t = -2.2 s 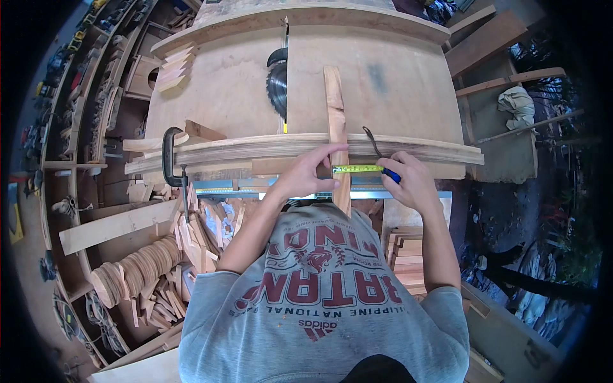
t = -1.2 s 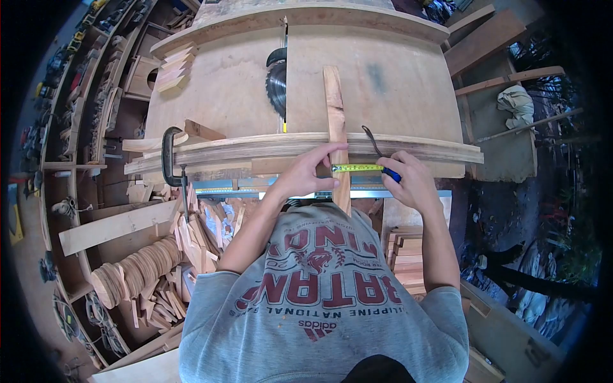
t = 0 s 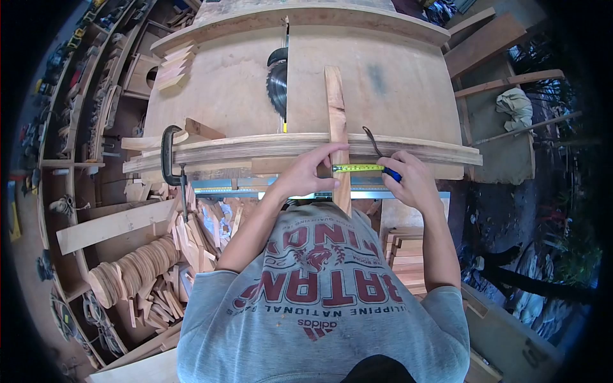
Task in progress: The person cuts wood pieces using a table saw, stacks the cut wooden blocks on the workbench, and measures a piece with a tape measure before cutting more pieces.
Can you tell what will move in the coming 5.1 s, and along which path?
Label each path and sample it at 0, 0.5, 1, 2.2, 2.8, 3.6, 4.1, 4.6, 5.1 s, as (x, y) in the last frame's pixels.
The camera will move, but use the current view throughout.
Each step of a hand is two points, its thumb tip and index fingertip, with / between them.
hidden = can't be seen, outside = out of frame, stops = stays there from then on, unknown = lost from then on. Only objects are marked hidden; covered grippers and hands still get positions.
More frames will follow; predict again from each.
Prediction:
blue tape measure: (392, 174) (392, 174) (392, 175) (418, 155) (410, 106) stops
wooden strip with mitered end: (338, 134) (338, 135) (338, 135) (341, 142) (342, 142) (305, 122) (301, 116) (288, 129) (273, 129)
left hand: (335, 186)/(346, 147) (335, 186)/(346, 147) (335, 186)/(345, 147) (333, 185)/(347, 150) (319, 183)/(318, 160) (255, 143)/(255, 131) (249, 123)/(244, 118) (234, 155)/(231, 147) (237, 160)/(233, 150)
right hand: (387, 177)/(383, 163) (387, 177)/(384, 163) (387, 177)/(384, 163) (413, 159)/(407, 147) (405, 113)/(404, 97) (371, 134)/(361, 113) (361, 131)/(357, 119) (339, 129)/(325, 111) (323, 131)/(304, 115)

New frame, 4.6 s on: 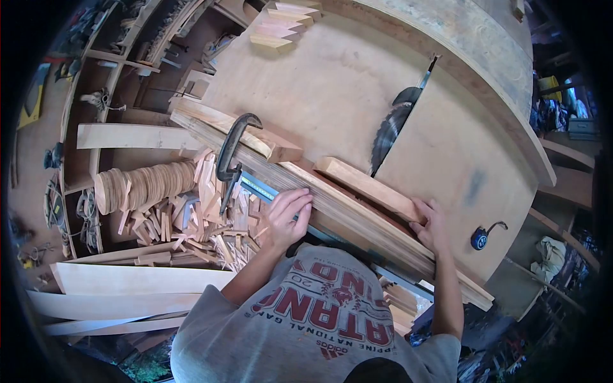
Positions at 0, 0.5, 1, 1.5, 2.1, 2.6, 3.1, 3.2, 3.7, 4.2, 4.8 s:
wooden strip with mitered end: (372, 189) (358, 184) (356, 187) (359, 188) (356, 187) (357, 189) (358, 184) (361, 177) (378, 150) (394, 122) (372, 174)
plywood crosscut sled: (378, 134) (378, 134) (378, 134) (378, 134) (378, 134) (391, 122) (392, 124) (394, 120) (405, 100) (416, 76) (398, 110)
left hand: (307, 204)/(309, 196) (307, 206)/(309, 197) (311, 206)/(311, 197) (279, 213)/(279, 210) (287, 175)/(304, 170) (263, 220)/(259, 208) (277, 157)/(270, 131) (281, 149)/(274, 124) (304, 111)/(296, 88) (334, 81)/(320, 54) (300, 135)/(286, 118)
right hand: (414, 226)/(416, 199) (401, 223)/(396, 195) (401, 221)/(394, 198) (385, 250)/(396, 210) (388, 247)/(392, 216) (387, 249)/(390, 219) (389, 248)/(392, 215) (391, 244)/(394, 211) (412, 217)/(414, 181) (430, 185)/(431, 151) (397, 234)/(401, 203)

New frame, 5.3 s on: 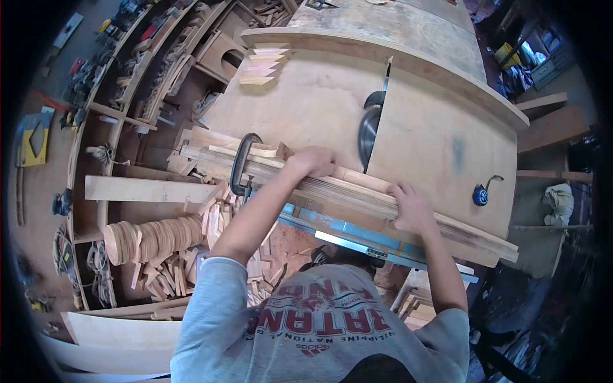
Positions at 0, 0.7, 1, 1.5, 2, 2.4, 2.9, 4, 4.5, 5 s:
wooden strip with mitered end: (366, 180) (382, 186) (380, 187) (384, 186) (372, 188) (367, 183) (362, 184) (350, 175) stops
short mitered wooden block: (328, 168) (328, 155) (273, 104) (260, 113) (266, 95) stops
left hand: (329, 168)/(330, 167) (324, 163)/(329, 158) (269, 109)/(264, 102) (254, 115)/(256, 102) (257, 92)/(253, 85) (298, 201)/(296, 198) (307, 216)/(305, 212) (318, 197)/(330, 161) (305, 192)/(322, 158) (302, 201)/(321, 163)
right hand: (396, 222)/(392, 193) (401, 204)/(400, 184) (410, 195)/(410, 192) (416, 199)/(411, 192) (408, 200)/(399, 189) (404, 198)/(398, 195) (406, 195)/(398, 188) (383, 187)/(376, 177) (379, 187)/(379, 174) (377, 194)/(378, 174)

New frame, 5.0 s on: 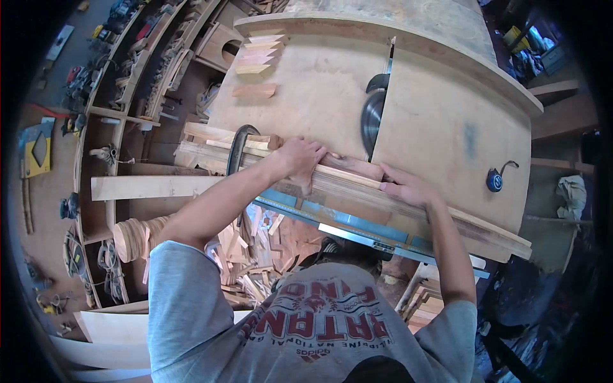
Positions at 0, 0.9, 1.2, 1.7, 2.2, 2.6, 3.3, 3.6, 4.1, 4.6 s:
wooden strip with mitered end: (350, 166) (355, 163) (356, 157) (362, 138) (359, 117) (357, 113) (350, 110) (350, 109) (346, 134) (340, 164)
plywood crosscut sled: (374, 113) (376, 109) (377, 102) (380, 85) (383, 71) (385, 69) (384, 69) (384, 69) (384, 69) (377, 113)
left hand: (301, 194)/(321, 153) (299, 188)/(316, 159) (302, 181)/(318, 152) (310, 156)/(329, 131) (317, 133)/(334, 111) (319, 130)/(334, 109) (319, 136)/(335, 111) (320, 135)/(336, 110) (331, 129)/(331, 109) (307, 195)/(310, 171)
right hand: (382, 186)/(383, 163) (419, 221)/(432, 199) (420, 214)/(433, 191) (429, 190)/(439, 170) (433, 170)/(444, 146) (361, 226)/(359, 209) (295, 230)/(300, 226) (278, 248)/(279, 244) (436, 141)/(440, 145) (420, 200)/(425, 200)

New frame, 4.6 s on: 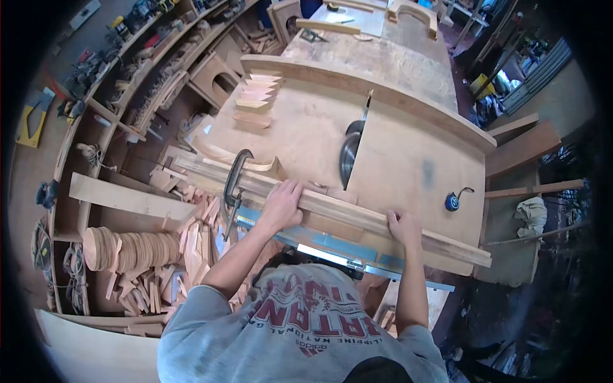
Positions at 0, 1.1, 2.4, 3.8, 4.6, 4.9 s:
wooden strip with mitered end: (319, 190) (323, 193) (243, 138) (238, 120) (238, 128) (339, 66)
short mitered wooden block: (252, 120) (252, 120) (241, 118) (235, 106) (238, 111) (337, 52)
yellowish mitered wooden block: (251, 104) (251, 104) (251, 104) (243, 103) (240, 110) (343, 49)
left hand: (297, 205)/(301, 185) (313, 188)/(311, 179) (229, 234)/(226, 225) (191, 150)/(198, 145) (195, 152)/(200, 150) (195, 153)/(199, 149)
right hand: (390, 213)/(394, 215) (342, 166)/(343, 152) (257, 126)/(257, 116) (240, 127)/(244, 103) (240, 131)/(241, 109) (342, 42)/(341, 45)

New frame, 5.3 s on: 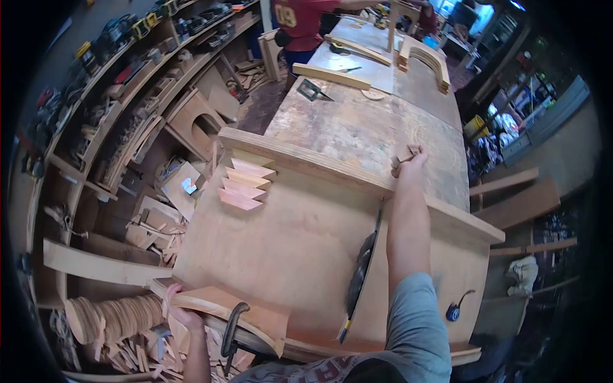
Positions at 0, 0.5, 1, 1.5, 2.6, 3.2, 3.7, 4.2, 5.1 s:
bunch of pinkish mitered blocks: (243, 189) (243, 189) (238, 191) (268, 155) (390, 123) (390, 123) (390, 123) (390, 123) hidden
pale mitered wooden block: (252, 169) (252, 169) (252, 169) (252, 169) (240, 168) (300, 121) (401, 133) hidden hidden
left hand: (178, 299)/(180, 288) (180, 298)/(181, 288) (173, 300)/(180, 289) (178, 299)/(180, 288) (172, 300)/(180, 288) (179, 299)/(183, 288) (173, 302)/(175, 288) (234, 379)/(230, 370) outside
right hand: (416, 143)/(409, 144) (305, 140)/(306, 132) (240, 217)/(240, 185) (276, 171)/(271, 160) (249, 185)/(254, 156) (307, 116)/(297, 117) (413, 294)/(418, 271) outside outside

